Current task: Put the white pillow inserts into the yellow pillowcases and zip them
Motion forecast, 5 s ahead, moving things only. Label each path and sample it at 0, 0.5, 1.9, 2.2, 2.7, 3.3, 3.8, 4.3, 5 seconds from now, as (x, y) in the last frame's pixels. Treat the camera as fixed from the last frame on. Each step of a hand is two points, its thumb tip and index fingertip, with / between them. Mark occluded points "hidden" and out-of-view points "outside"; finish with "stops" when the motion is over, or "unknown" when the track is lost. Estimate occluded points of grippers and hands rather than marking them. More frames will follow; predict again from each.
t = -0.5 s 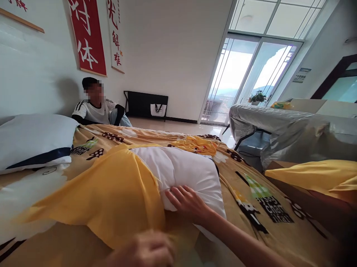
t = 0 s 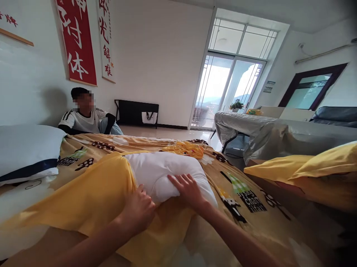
white pillow insert with navy stripe: (167, 177) (182, 179) (180, 213) (180, 222) (183, 225) (180, 216) (204, 185) (208, 185) (217, 180)
yellow pillowcase: (92, 200) (93, 205) (102, 178) (110, 169) (110, 168) (130, 160) (131, 165) (125, 175) (116, 165)
left hand: (155, 211)/(150, 211) (172, 260)/(167, 252) (154, 161)/(162, 155) (180, 165)/(180, 166) (182, 183)/(185, 185) (140, 172)/(143, 172) (137, 188)/(139, 197) (158, 174)/(149, 151) (142, 155)/(139, 161)
right hand: (177, 184)/(168, 176) (174, 198)/(168, 199) (177, 181)/(183, 184) (184, 199)/(180, 205) (191, 188)/(190, 187) (201, 177)/(194, 169) (202, 165)/(197, 161) (195, 187)/(190, 169) (268, 215)/(278, 239)

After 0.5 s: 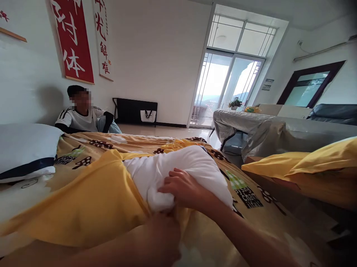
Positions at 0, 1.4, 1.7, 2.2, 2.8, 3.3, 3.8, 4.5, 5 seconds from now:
white pillow insert with navy stripe: (178, 177) (176, 211) (176, 219) (179, 222) (176, 213) (200, 182) (203, 182) (212, 177) (178, 211)
yellow pillowcase: (89, 204) (98, 176) (106, 168) (106, 167) (126, 159) (127, 164) (121, 174) (111, 163) (186, 163)
left hand: (168, 256)/(163, 249) (151, 160)/(159, 153) (176, 162)/(177, 164) (178, 180)/(181, 183) (135, 170)/(139, 170) (134, 187)/(136, 195) (154, 172)/(145, 149) (137, 153)/(134, 159) (126, 157)/(130, 156)
right hand: (170, 196)/(164, 196) (174, 179)/(180, 182) (180, 196)/(175, 202) (187, 185)/(186, 184) (197, 174)/(191, 167) (198, 163)/(193, 159) (191, 184)/(186, 166) (261, 211)/(270, 234) (153, 266)/(144, 261)

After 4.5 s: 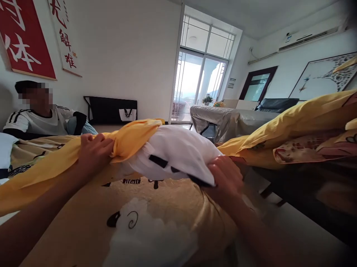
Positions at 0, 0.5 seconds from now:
white pillow insert with navy stripe: (170, 154) (153, 192)
yellow pillowcase: (84, 159) (159, 151)
left hand: (110, 147)/(108, 153) (102, 154)/(107, 153)
right hand: (198, 169)/(205, 183) (131, 237)/(123, 235)

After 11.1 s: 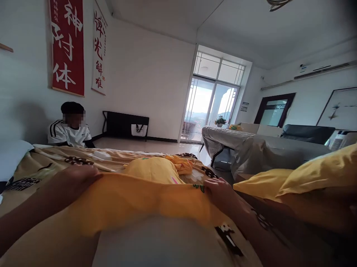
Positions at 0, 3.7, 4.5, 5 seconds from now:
white pillow insert with navy stripe: (159, 243) (154, 221) (151, 214) (145, 220)
yellow pillowcase: (145, 199) (147, 176) stops
right hand: (209, 186)/(206, 193) (164, 207)/(172, 216) (163, 197)/(161, 197) (145, 216)/(148, 198)

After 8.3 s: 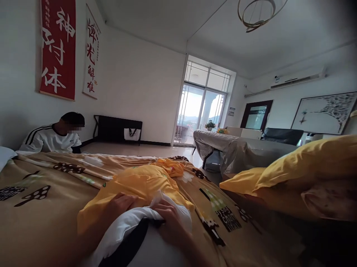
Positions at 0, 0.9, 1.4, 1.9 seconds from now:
white pillow insert with navy stripe: (146, 236) (137, 253) (143, 241) (143, 243)
yellow pillowcase: (134, 191) (138, 191) (142, 184) (138, 186)
left hand: (130, 206)/(134, 204) (121, 209)/(124, 207) (128, 194)/(125, 198) (131, 201)/(126, 206)
right hand: (156, 221)/(148, 221) (136, 245)/(137, 229) (146, 205)/(154, 207) (145, 210)/(149, 208)

